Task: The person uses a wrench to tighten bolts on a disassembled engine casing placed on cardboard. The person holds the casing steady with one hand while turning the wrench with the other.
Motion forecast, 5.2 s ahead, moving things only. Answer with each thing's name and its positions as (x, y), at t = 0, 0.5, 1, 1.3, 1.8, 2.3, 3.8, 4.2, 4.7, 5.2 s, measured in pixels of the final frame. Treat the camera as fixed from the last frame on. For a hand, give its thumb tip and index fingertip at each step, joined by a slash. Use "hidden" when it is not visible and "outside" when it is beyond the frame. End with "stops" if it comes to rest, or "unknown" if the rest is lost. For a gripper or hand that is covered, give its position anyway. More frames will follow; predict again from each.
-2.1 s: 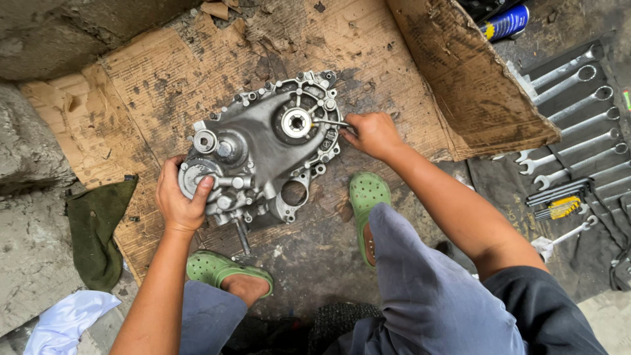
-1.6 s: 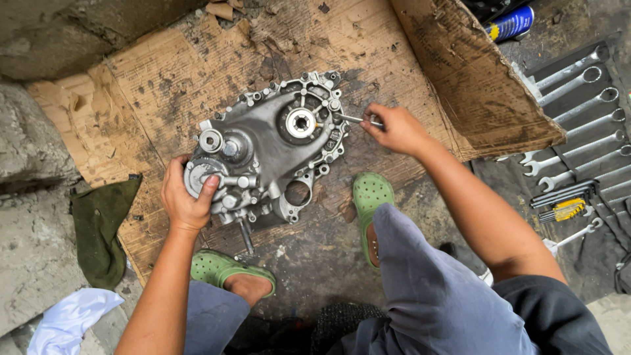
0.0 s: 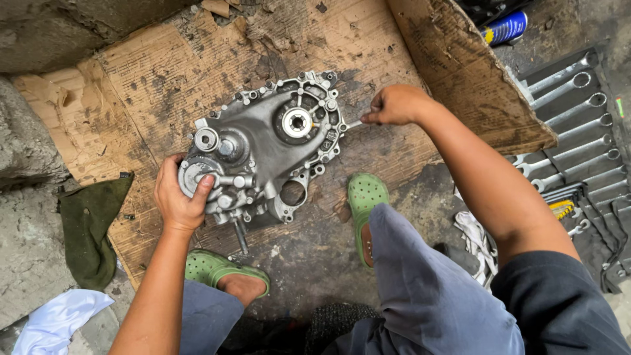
small silver wrench: (359, 122) (353, 146) (365, 120) (359, 122) (353, 120) (332, 165) (345, 112) (339, 181) (368, 131) (355, 116)
right hand: (361, 124)/(380, 124) (359, 145)/(349, 156) (372, 128)/(373, 125) (364, 125)/(370, 117) (360, 118)/(369, 107) (339, 166)/(332, 175) (351, 119)/(360, 96) (347, 162)/(341, 185) (371, 132)/(388, 125) (358, 118)/(370, 102)

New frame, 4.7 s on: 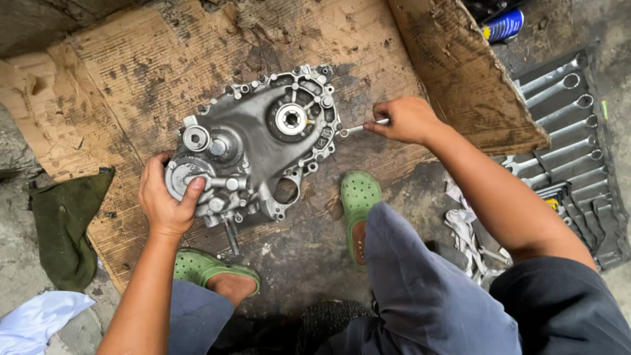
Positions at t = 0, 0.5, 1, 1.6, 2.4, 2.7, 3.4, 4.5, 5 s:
small silver wrench: (363, 127) (349, 112) (352, 141) (340, 149) (348, 113) (346, 112) (339, 146) (344, 107) (359, 138)
right hand: (366, 129)/(383, 122) (352, 114)/(365, 97) (353, 138)/(354, 153) (342, 157)/(335, 163) (351, 114)/(359, 101) (347, 114)/(356, 97) (333, 156)/(333, 164) (342, 118)/(345, 94) (357, 155)/(366, 149)

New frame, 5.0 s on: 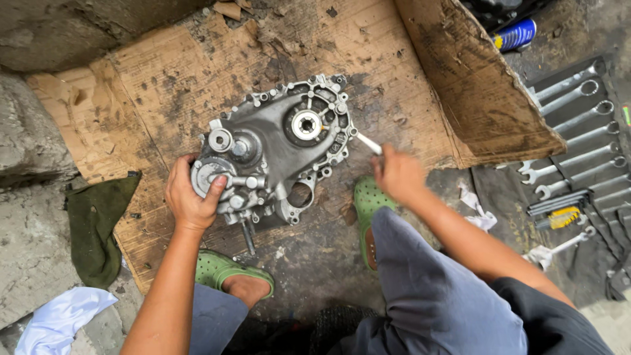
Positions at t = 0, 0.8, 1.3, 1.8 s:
small silver wrench: (372, 145) (373, 127) (365, 123) (359, 154)
right hand: (370, 162)/(379, 156) (376, 129)/(387, 130) (365, 124)/(385, 113) (358, 162)/(347, 160)

